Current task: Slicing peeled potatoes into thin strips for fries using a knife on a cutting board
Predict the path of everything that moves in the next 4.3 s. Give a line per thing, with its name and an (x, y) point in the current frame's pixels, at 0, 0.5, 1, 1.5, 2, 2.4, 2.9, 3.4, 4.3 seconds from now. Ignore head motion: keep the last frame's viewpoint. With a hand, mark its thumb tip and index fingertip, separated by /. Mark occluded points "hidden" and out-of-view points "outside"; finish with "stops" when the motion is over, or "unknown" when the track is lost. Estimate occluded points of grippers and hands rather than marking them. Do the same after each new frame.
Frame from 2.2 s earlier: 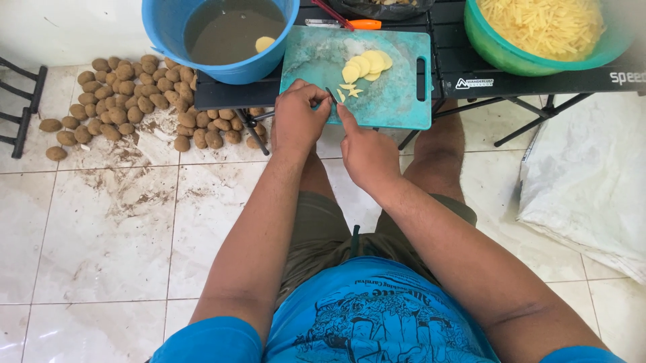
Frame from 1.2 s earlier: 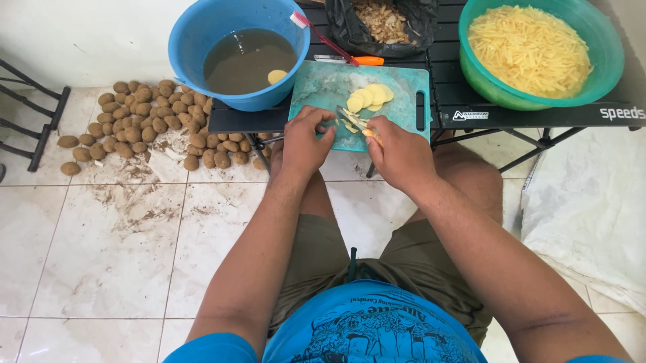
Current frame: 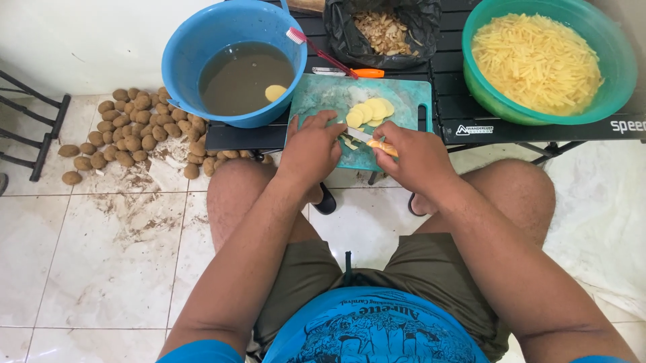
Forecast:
small knife with orange-yellow handle: (370, 142) (403, 116) (398, 123) (391, 114) (368, 161) (369, 154) (351, 160) stops
round potato slice: hidden (354, 121) (359, 115) (346, 99) (316, 135) (326, 149) stops
left hand: (334, 146)/(343, 129) (349, 129)/(343, 111) (355, 117)/(349, 116) (347, 99)/(350, 96) (312, 138)/(315, 137) (321, 159)/(323, 141) (326, 154)/(324, 142) stops
right hand: (379, 151)/(379, 139) (413, 126)/(412, 116) (409, 130)/(405, 120) (405, 121)/(394, 111) (382, 170)/(367, 156) (383, 173)/(367, 147) (365, 191)/(355, 159) (354, 193)/(348, 157) (359, 195)/(354, 158)

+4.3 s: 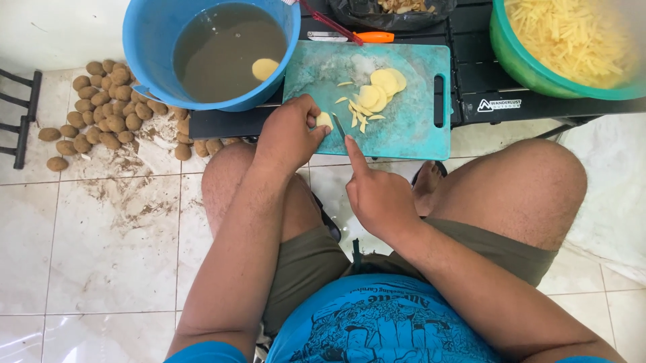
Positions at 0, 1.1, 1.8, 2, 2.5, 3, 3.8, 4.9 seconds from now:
small knife with orange-yellow handle: (346, 139) (341, 134) (329, 126) (333, 130) (330, 134) (327, 127) (327, 128) (329, 133)
left hand: (321, 132)/(315, 118) (318, 131)/(313, 117) (318, 131)/(313, 118) (316, 130)/(314, 116) (314, 131)/(313, 117) (312, 127)/(311, 113) (312, 127)/(313, 114) (308, 123)/(311, 115)
right hand: (359, 180)/(353, 137) (350, 175)/(349, 133) (335, 170)/(333, 127) (341, 170)/(340, 128) (339, 176)/(337, 134) (335, 171)/(333, 129) (337, 167)/(335, 127) (338, 174)/(335, 133)

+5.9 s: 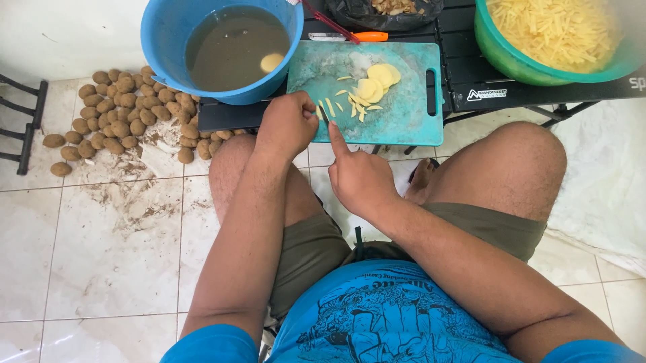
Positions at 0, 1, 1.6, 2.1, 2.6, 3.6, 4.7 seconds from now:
small knife with orange-yellow handle: (330, 125) (331, 132) (325, 122) (323, 121) (340, 127) (375, 136) (414, 127)
round potato slice: (318, 112) (317, 111) (317, 108) (316, 108) (328, 103) hidden hidden
round potato slice: hidden hidden hidden hidden (367, 90) (367, 90) (350, 73)
small pile of thin potato strips: (358, 107) (358, 107) (358, 107) (358, 107) (358, 107) (352, 109) (346, 101)
left hand: (308, 120)/(311, 112) (308, 120)/(311, 112) (310, 120)/(312, 111) (308, 120)/(312, 114) (311, 119)/(314, 112) (322, 117)/(336, 108) (342, 76)/(345, 67)
right hand: (339, 162)/(337, 126) (345, 169)/(339, 132) (335, 160)/(334, 124) (331, 161)/(330, 125) (355, 156)/(349, 123) (385, 152)/(380, 132) (421, 138)/(414, 123)

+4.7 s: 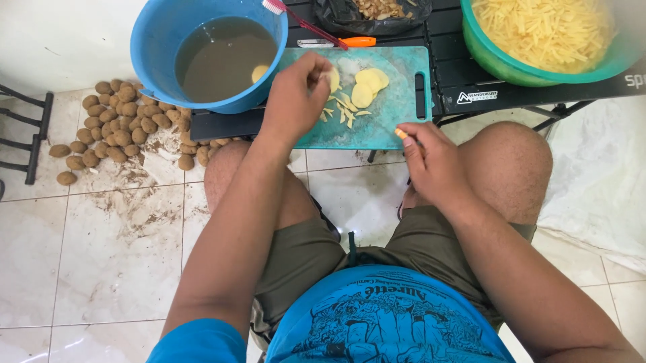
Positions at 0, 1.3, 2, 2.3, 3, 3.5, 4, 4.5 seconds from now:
small knife with orange-yellow handle: (400, 132) (321, 131) (316, 132) (310, 129) (317, 136) (308, 128) (315, 133) (309, 133)
round potato slice: (332, 80) (297, 121) stops
left hand: (325, 83)/(327, 74) (296, 131)/(292, 116) (303, 130)/(299, 116) (301, 129)/(298, 118) (299, 130)/(297, 118) stops
right hand: (406, 143)/(400, 128) (340, 161)/(329, 132) (329, 173)/(322, 132) (321, 168)/(315, 130) (328, 175)/(323, 136) (312, 170)/(307, 136) (325, 172)/(322, 134) (319, 174)/(315, 134)

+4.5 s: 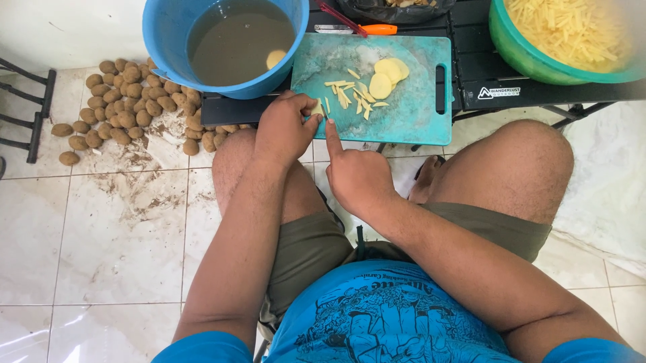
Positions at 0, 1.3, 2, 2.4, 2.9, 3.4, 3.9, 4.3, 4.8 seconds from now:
right hand: (337, 164)/(334, 122) (335, 159)/(330, 120) (342, 152)/(339, 113) (335, 165)/(331, 125) (330, 156)/(325, 119) (333, 162)/(328, 123) (326, 149)/(320, 131) (335, 158)/(331, 118) (341, 164)/(337, 127)

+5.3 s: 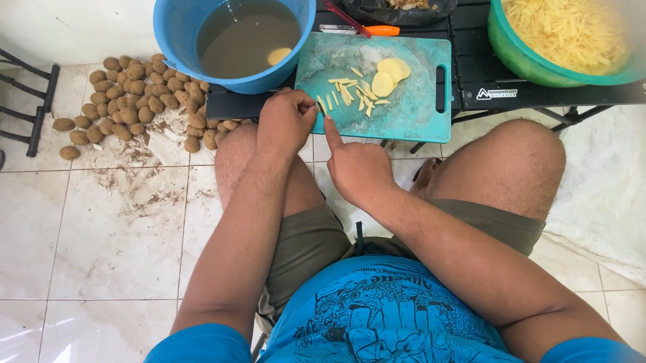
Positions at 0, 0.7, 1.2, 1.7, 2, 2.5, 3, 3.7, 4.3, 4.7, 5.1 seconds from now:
small knife with orange-yellow handle: (326, 116) (333, 125) (368, 115) (377, 119) (403, 106) (434, 91) (422, 92) (369, 105) (361, 127) (366, 132) (369, 129)
round potato slice: (383, 85) (383, 85) (383, 85) (383, 85) (383, 85) (385, 81) (355, 76) (323, 108) (326, 116) (330, 108) (331, 109)
small pile of thin potato strips: (352, 93) (352, 93) (352, 94) (357, 90) (357, 90) (362, 93) (368, 96) (357, 90) (355, 95) stops
left hand: (309, 114)/(311, 108) (310, 113)/(313, 113) (324, 109)/(326, 103) (341, 114)/(351, 105) (333, 106)/(341, 95) (383, 93)/(369, 74) (346, 88)/(342, 87) (319, 113)/(312, 101) (325, 126)/(317, 106) (329, 125)/(318, 100) (333, 119)/(324, 100)
right hand: (338, 156)/(333, 121) (349, 159)/(340, 126) (384, 127)/(374, 113) (383, 132)/(377, 114) (408, 116)/(404, 100) (439, 99)/(434, 92) (437, 112)/(422, 83) (384, 126)/(374, 101) (373, 140)/(355, 119) (378, 143)/(361, 121) (381, 141)/(365, 117)

